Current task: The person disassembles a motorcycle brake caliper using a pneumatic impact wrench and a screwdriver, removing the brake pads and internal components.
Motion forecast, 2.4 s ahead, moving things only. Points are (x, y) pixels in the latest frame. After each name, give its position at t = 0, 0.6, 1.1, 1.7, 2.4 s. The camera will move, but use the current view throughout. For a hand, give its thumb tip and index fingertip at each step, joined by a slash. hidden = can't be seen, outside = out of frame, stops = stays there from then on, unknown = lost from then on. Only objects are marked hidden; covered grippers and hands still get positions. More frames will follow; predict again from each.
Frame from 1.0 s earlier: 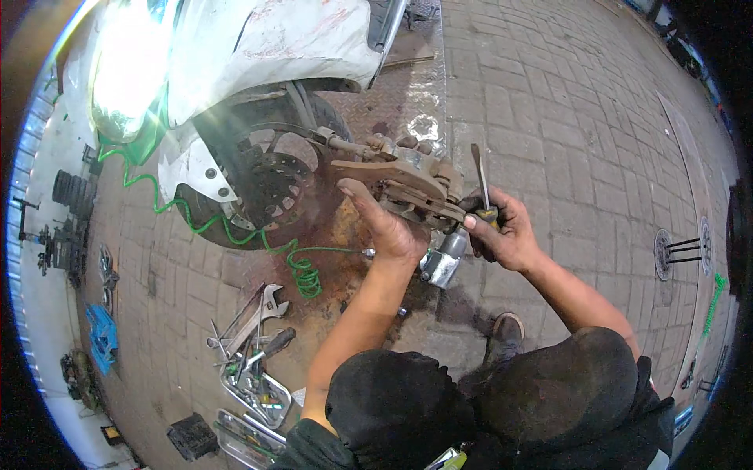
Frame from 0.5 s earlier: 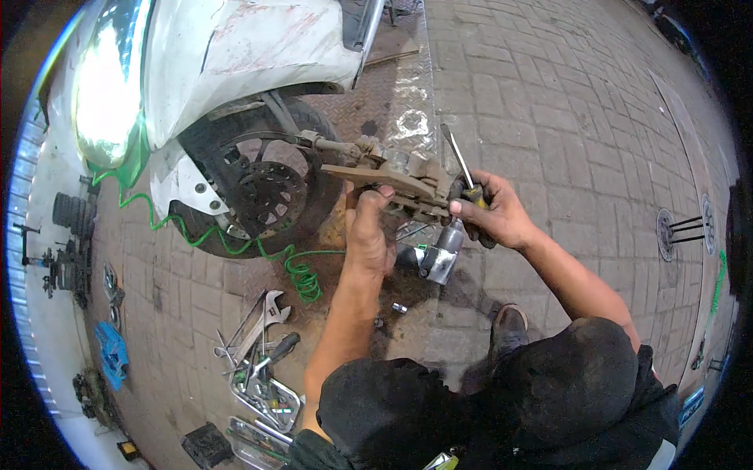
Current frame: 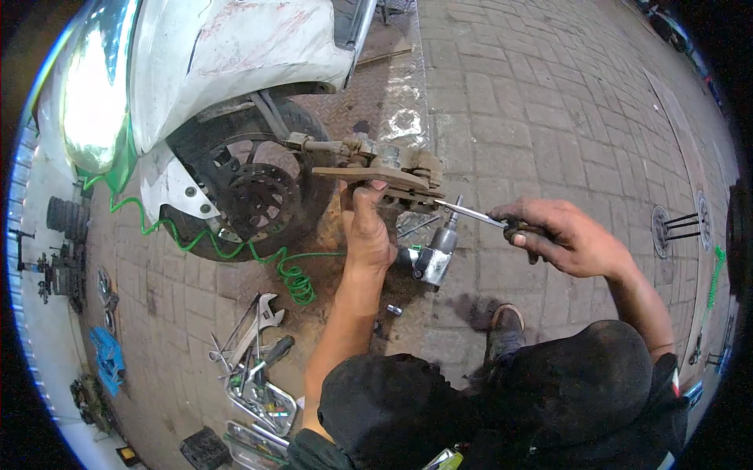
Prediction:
rusty motorcycle brake caliper: (395, 176) (395, 173) (390, 182) (354, 204) (399, 176)
flathead screwdriver with black and yellow handle: (499, 224) (505, 203) (502, 226) (490, 249) (491, 223)
left hand: (371, 181)/(372, 172) (373, 187)/(365, 157) (349, 189)/(379, 131) (307, 211)/(326, 141) (369, 190)/(368, 154)
right hand: (517, 234)/(500, 205) (523, 221)/(514, 202) (512, 254)/(499, 230) (503, 279)/(482, 234) (508, 242)/(490, 215)

